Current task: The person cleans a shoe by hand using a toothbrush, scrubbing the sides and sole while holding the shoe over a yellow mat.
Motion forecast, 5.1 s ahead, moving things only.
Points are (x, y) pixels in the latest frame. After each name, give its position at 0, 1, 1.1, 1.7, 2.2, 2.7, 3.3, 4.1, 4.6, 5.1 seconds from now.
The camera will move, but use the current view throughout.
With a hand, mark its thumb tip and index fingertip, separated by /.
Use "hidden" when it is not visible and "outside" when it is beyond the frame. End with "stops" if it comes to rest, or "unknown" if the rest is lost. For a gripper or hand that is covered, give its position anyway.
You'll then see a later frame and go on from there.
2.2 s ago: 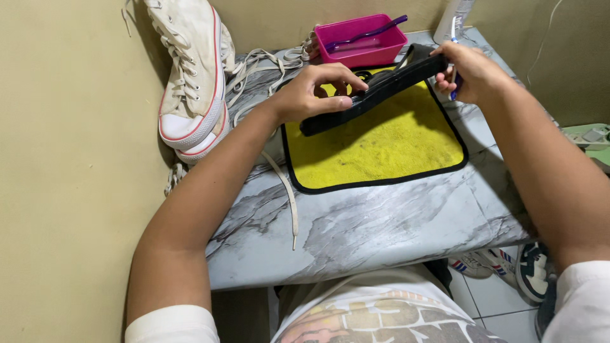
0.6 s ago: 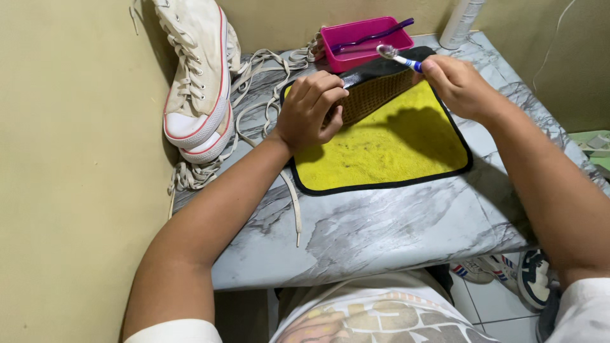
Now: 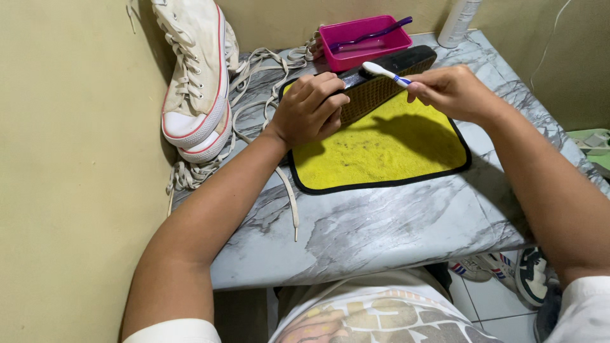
white and blue toothbrush: (408, 84) (402, 82) (402, 85) (415, 71) (415, 70) (406, 81) (402, 83) (424, 62) (392, 77) (466, 49)
left hand: (340, 108)/(346, 97) (339, 109)/(348, 96) (341, 111)/(349, 97) (339, 109)/(348, 99) (339, 110)/(347, 97) (338, 108)/(346, 98) (337, 109)/(342, 97) (340, 109)/(347, 93) (330, 109)/(333, 91) (331, 112)/(333, 80)
right hand: (411, 89)/(406, 99) (406, 90)/(394, 84) (406, 92)/(392, 86) (417, 76)/(412, 69) (418, 80)/(411, 75) (407, 86)/(398, 86) (400, 87)/(398, 78) (426, 69)/(421, 66) (397, 80)/(391, 71) (444, 43)/(449, 45)

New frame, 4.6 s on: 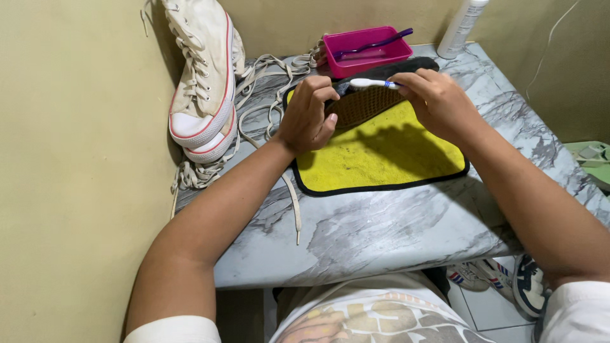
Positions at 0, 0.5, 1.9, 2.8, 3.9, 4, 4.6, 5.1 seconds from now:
black shoe with brown sole: (376, 94) (379, 94) (394, 117) (388, 118) stops
white and blue toothbrush: (395, 86) (465, 61) (446, 58) (416, 96) (441, 51) (436, 42) (378, 49) (385, 48)
left hand: (334, 115)/(337, 97) (335, 117)/(338, 87) (359, 103)/(409, 88) (377, 117)/(405, 93) (378, 118)/(405, 92) (378, 119)/(403, 96) stops
right hand: (399, 89)/(393, 80) (444, 55)/(449, 58) (418, 63)/(428, 69) (421, 85)/(425, 105) (447, 43)/(435, 75) (445, 30)/(442, 57) (384, 44)/(378, 47) (394, 39)/(386, 46)

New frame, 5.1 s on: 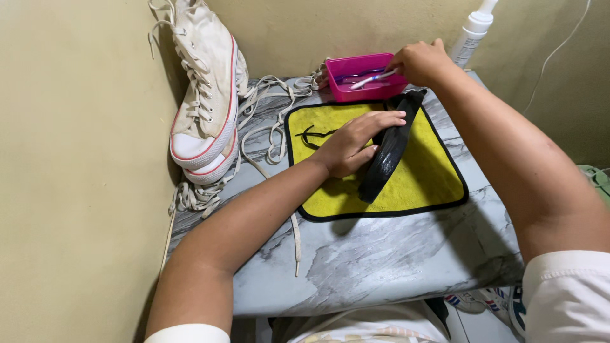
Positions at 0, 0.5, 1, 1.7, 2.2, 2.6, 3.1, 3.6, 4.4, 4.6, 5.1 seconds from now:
white and blue toothbrush: (387, 73) (396, 69) (414, 65) (417, 137) (415, 140) (425, 124) (433, 128) (422, 128) (423, 155) (433, 132) (428, 129)
right hand: (397, 66)/(388, 72) (413, 67)/(398, 62) (426, 71)/(422, 62) (426, 121)/(424, 135) (423, 124)/(418, 139) (435, 111)/(434, 127) (437, 114)/(444, 131) (428, 113)/(431, 130) (436, 135)/(446, 143) (449, 114)/(462, 129) (438, 115)/(443, 133)

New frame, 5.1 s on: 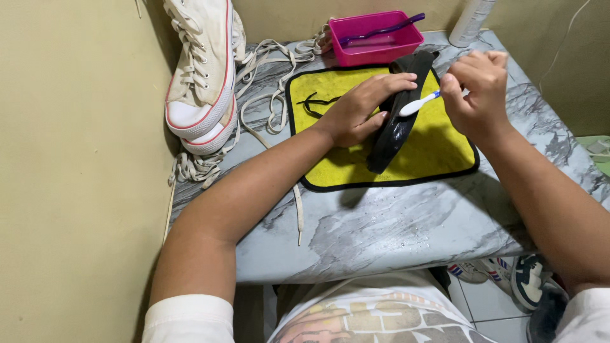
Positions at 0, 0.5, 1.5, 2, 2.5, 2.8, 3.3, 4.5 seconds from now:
white and blue toothbrush: (439, 93) (439, 128) (443, 88) (444, 86) (446, 70) (445, 69) (435, 73) (436, 98)
left hand: (390, 114)/(415, 87) (390, 114)/(416, 86) (392, 114)/(417, 87) (392, 112)/(417, 85) (389, 112)/(415, 87) (388, 90)/(392, 78) (389, 87)/(389, 84) (385, 93)/(404, 87)
right hand: (451, 77)/(456, 98) (457, 103)/(464, 112) (453, 75)/(467, 95) (455, 70)/(469, 93) (457, 53)/(456, 83) (456, 52)/(467, 83) (445, 58)/(457, 86) (449, 75)/(458, 95)

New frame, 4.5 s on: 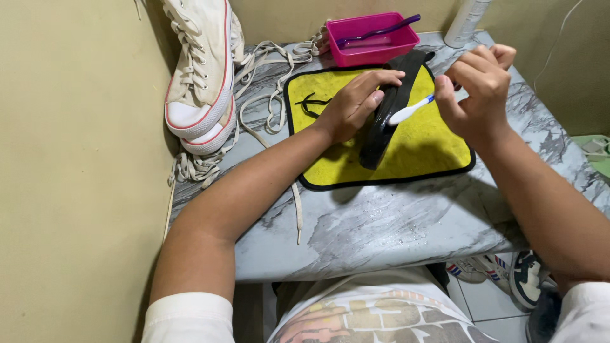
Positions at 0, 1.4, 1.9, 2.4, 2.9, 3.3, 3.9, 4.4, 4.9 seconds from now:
white and blue toothbrush: (432, 98) (418, 119) (418, 102) (428, 90) (429, 84) (434, 82) (438, 85) (436, 91) (434, 90)
right hand: (444, 75)/(453, 95) (442, 95)/(452, 114) (434, 82)/(445, 107) (442, 73)/(448, 96) (440, 69)/(446, 91) (443, 66)/(446, 91) (448, 68)/(449, 90) (445, 75)/(445, 90) (445, 70)/(451, 92)

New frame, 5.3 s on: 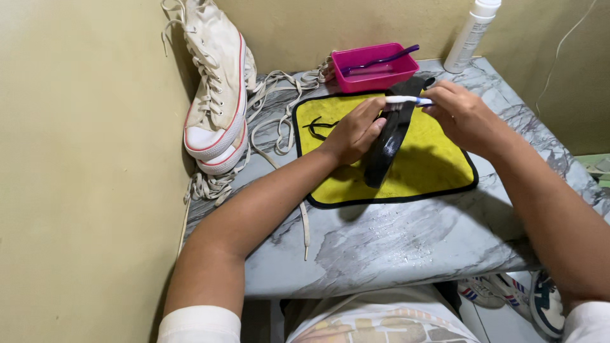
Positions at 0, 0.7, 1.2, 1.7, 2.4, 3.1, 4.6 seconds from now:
white and blue toothbrush: (426, 101) (433, 109) (428, 121) (429, 129) (427, 120) (440, 94) (436, 101)
right hand: (427, 106)/(422, 99) (440, 90)/(436, 116) (430, 102)/(435, 121) (434, 106)/(442, 123) (438, 100)/(445, 121) (447, 88)/(448, 107) (441, 88)/(446, 110)

